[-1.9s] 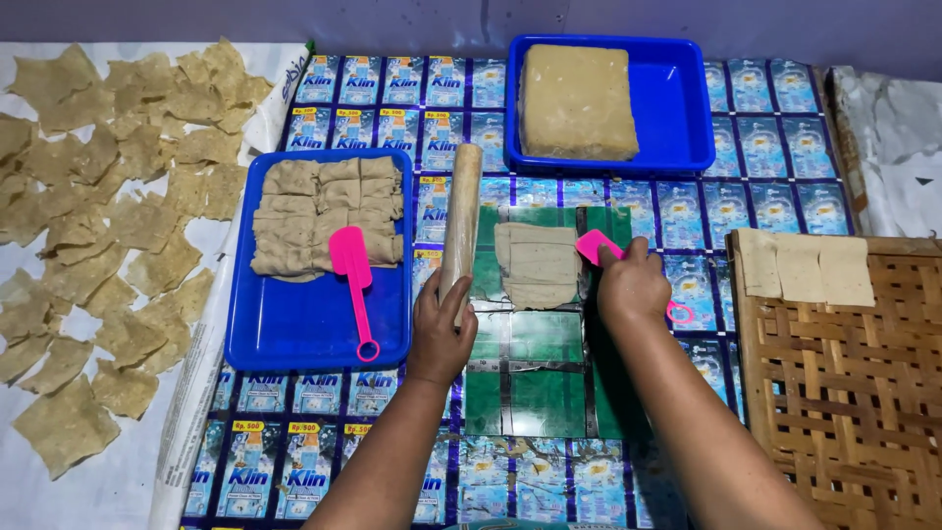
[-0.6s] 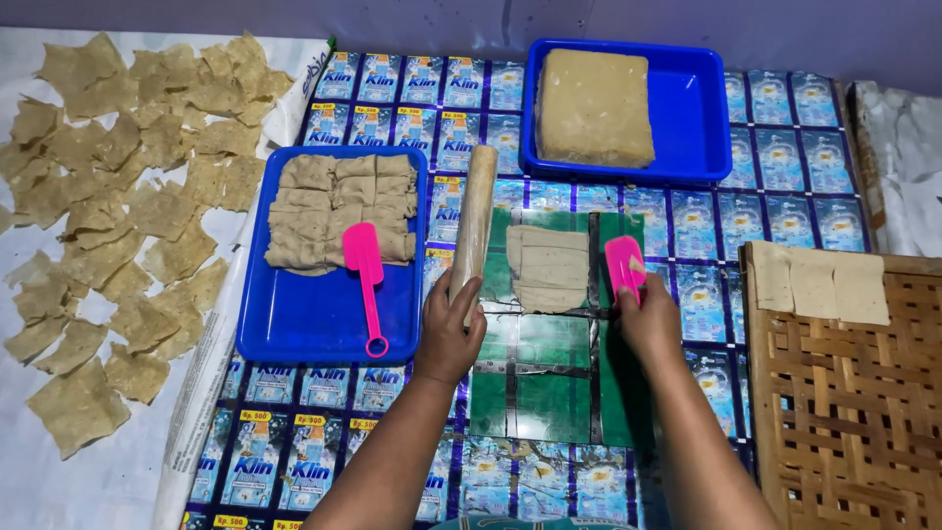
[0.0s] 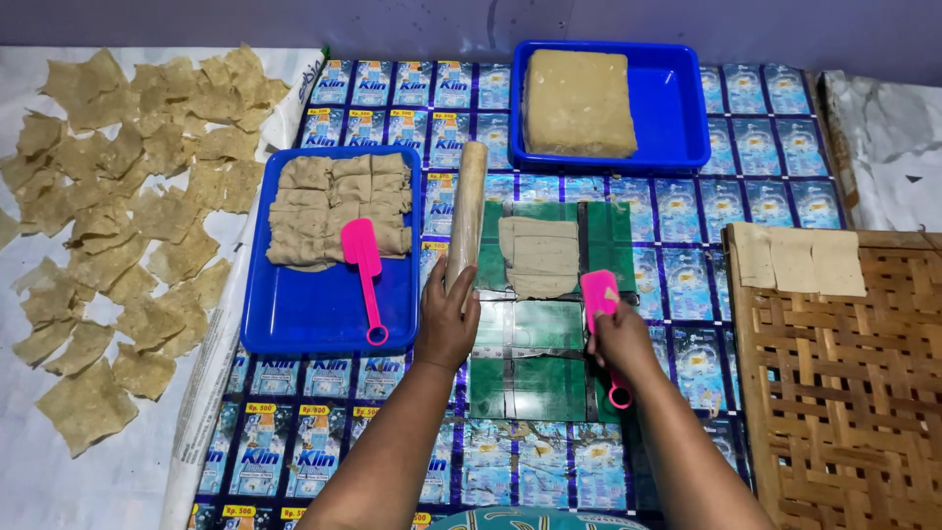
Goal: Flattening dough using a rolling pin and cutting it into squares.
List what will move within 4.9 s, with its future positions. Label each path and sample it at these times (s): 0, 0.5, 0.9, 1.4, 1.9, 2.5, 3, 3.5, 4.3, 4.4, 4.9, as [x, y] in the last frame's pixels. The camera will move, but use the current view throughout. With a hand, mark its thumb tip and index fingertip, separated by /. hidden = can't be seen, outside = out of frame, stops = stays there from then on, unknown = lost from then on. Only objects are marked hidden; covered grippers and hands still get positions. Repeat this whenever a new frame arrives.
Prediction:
pink plastic spatula: [608, 334] [587, 331] [567, 326] [630, 304] [630, 271] [604, 303] [619, 294] stops
thin dough square: [545, 256] [545, 256] [545, 256] [545, 256] [553, 247] [509, 251] [540, 263] [562, 265] [782, 343] [831, 324] [872, 238]
left hand: [474, 294]/[477, 266] [531, 323]/[528, 283] [537, 304]/[535, 286] [512, 303]/[484, 271] [567, 273]/[562, 258] [496, 242]/[491, 233] [523, 255]/[525, 246] [537, 260]/[544, 252] [703, 369]/[690, 357] [700, 388]/[699, 362] [689, 401]/[694, 377]
right hand: [595, 316]/[595, 322] [575, 316]/[581, 317] [560, 333]/[564, 326] [620, 296]/[617, 293] [601, 258]/[620, 269] [565, 299]/[581, 294] [563, 307]/[554, 288] [591, 345]/[593, 322] [818, 345]/[810, 334] [867, 323]/[856, 317] [903, 262]/[909, 254]

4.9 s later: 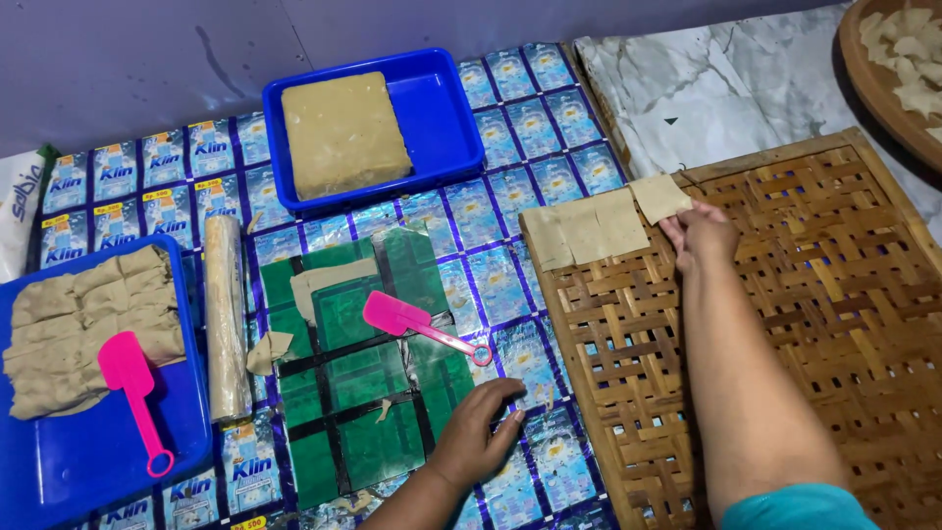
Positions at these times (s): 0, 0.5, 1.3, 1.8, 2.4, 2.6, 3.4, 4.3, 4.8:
pink plastic spatula: [425, 328] [425, 328] [425, 328] [425, 328] [437, 316] [431, 285] [381, 322] stops
pink plastic spatula: [137, 400] [137, 400] [137, 400] [137, 400] [137, 400] [137, 400] [99, 411] [38, 395] [26, 405]
thin dough square: [661, 197] [662, 204] [662, 221] stops
beige dough portion: [155, 333] [155, 333] [155, 333] [155, 333] [155, 333] [155, 333] [155, 333] [178, 319] [159, 323]
left hand: [519, 417]/[521, 389] [521, 413]/[524, 385] [521, 414]/[524, 388] [508, 399]/[514, 378] [313, 439]/[301, 411] [316, 436]/[298, 409] [164, 431]/[149, 396] [163, 359]/[157, 302] [158, 358]/[155, 303]
right hand: [688, 214]/[693, 204] [689, 227]/[694, 218] [697, 238]/[707, 231] [518, 325]/[502, 314] [465, 327]/[460, 307] [448, 280]/[452, 276] [297, 351]/[289, 348] [201, 325]/[199, 314] [174, 328]/[172, 323]

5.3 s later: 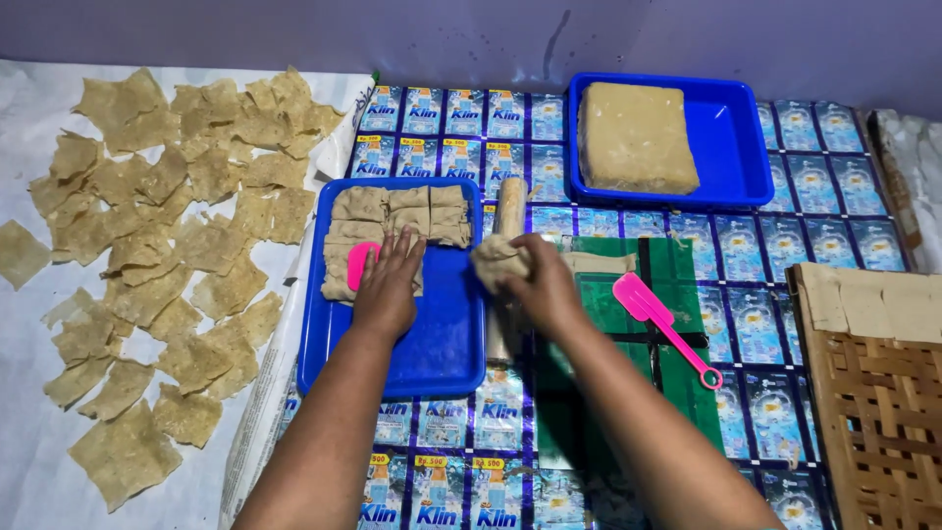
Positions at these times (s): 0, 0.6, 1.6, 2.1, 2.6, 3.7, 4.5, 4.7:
wooden rolling pin: [506, 268] [499, 261] [642, 290] [613, 264] [610, 274] [622, 263] [614, 290] [616, 296]
beige dough portion: [499, 261] [637, 261] stops
left hand: [412, 290]/[423, 240] [513, 301]/[493, 260] [602, 317]/[624, 268] [590, 243]/[560, 251] [577, 239]/[557, 253] [585, 224]/[566, 247] [572, 261]/[565, 247] [575, 275]/[565, 247]
right hand: [503, 284]/[512, 247] [624, 259]/[643, 243] [665, 281]/[689, 264] [646, 232]/[660, 246] [645, 245]/[651, 259] [660, 223]/[668, 245] [651, 266]/[649, 243] [654, 274]/[653, 240]

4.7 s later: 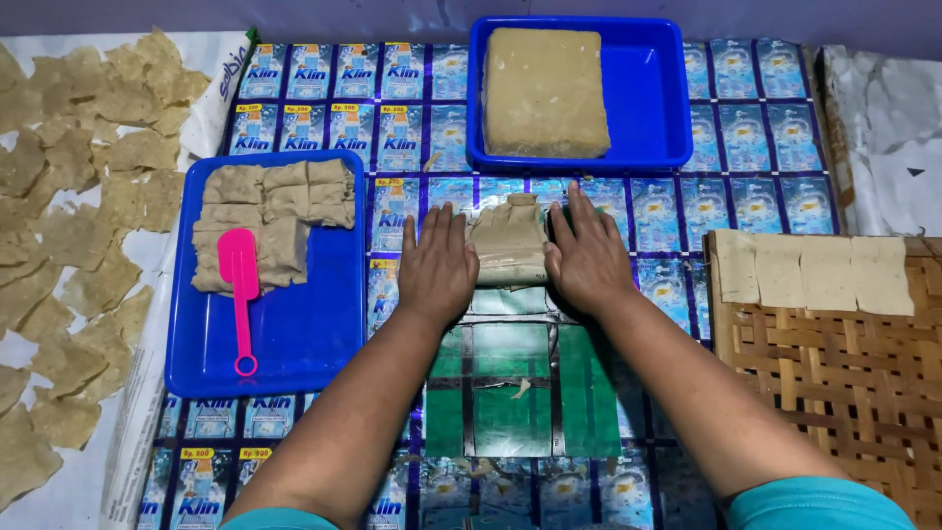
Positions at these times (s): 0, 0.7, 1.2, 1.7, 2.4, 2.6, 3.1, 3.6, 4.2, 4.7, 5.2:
wooden rolling pin: [511, 268] [518, 302] [509, 269] [502, 247] [496, 283] [495, 294] [498, 282] [501, 244] [500, 261] [547, 195] [555, 218]
left hand: [468, 248]/[461, 219] [480, 322]/[471, 283] [473, 240]/[461, 217] [447, 209]/[443, 169] [453, 261]/[442, 231] [456, 280]/[444, 248] [460, 265]/[450, 234] [451, 187]/[439, 155] [464, 222]/[444, 186] [506, 304]/[503, 296] [459, 270]/[474, 246]
right hand: [550, 243]/[554, 206] [551, 316]/[570, 271] [534, 238]/[559, 204] [530, 196]/[553, 151] [525, 265]/[543, 227] [523, 288]/[545, 244] [524, 262]/[540, 218] [525, 183]/[536, 136] [513, 274]/[511, 222] [576, 258]/[595, 213] [592, 273]/[605, 229]

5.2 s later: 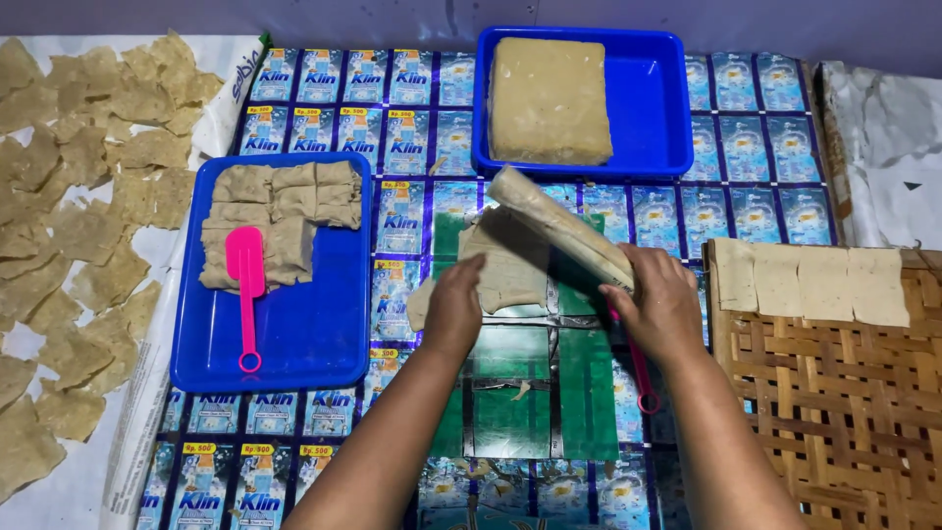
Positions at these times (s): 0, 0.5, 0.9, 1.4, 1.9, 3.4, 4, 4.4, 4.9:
wooden rolling pin: [568, 236] [515, 308] [511, 279] [507, 289] [508, 300] [504, 288] [507, 304] [506, 272] [508, 254]
left hand: [470, 286]/[485, 261] [477, 291]/[470, 262] [471, 228]/[463, 198] [458, 259]/[455, 226] [465, 284]/[457, 253] [471, 282]/[465, 247] [475, 323]/[464, 283] [477, 251]/[459, 219] [468, 201]/[447, 166]
right hand: [604, 292]/[619, 248] [534, 328]/[550, 274] [535, 246]/[546, 212] [530, 265]/[548, 224] [530, 302]/[558, 254] [532, 269]/[552, 223] [531, 314]/[560, 266] [526, 234]/[548, 195] [530, 182]/[554, 145]

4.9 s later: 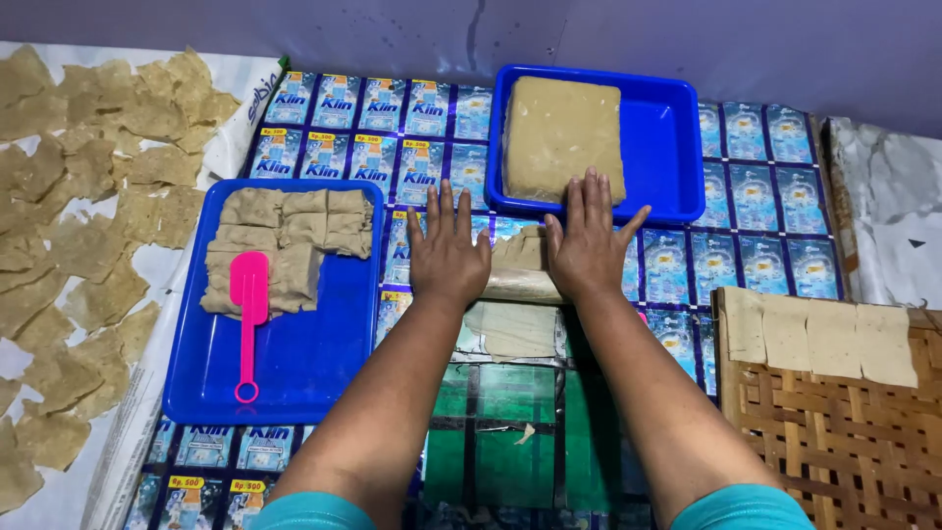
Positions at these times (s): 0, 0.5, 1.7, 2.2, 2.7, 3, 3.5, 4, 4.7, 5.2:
wooden rolling pin: [520, 286] [513, 303] [429, 282] [434, 274] stops
pink plastic spatula: [647, 360] [647, 360] [643, 366] [581, 395] [575, 360] [572, 326] [511, 378] [503, 363] [518, 314] [637, 279]
left hand: [484, 230]/[464, 194] [486, 295]/[479, 258] [455, 365]/[449, 329] [452, 361]/[450, 327] stops
right hand: [548, 216]/[574, 180] [537, 281]/[551, 246] [638, 361]/[648, 362] [575, 378]/[584, 380] [572, 345]/[582, 349] [569, 313]/[579, 318] [507, 368]/[518, 363] [499, 351]/[511, 348] [512, 296]/[522, 295] [613, 279]/[615, 280]

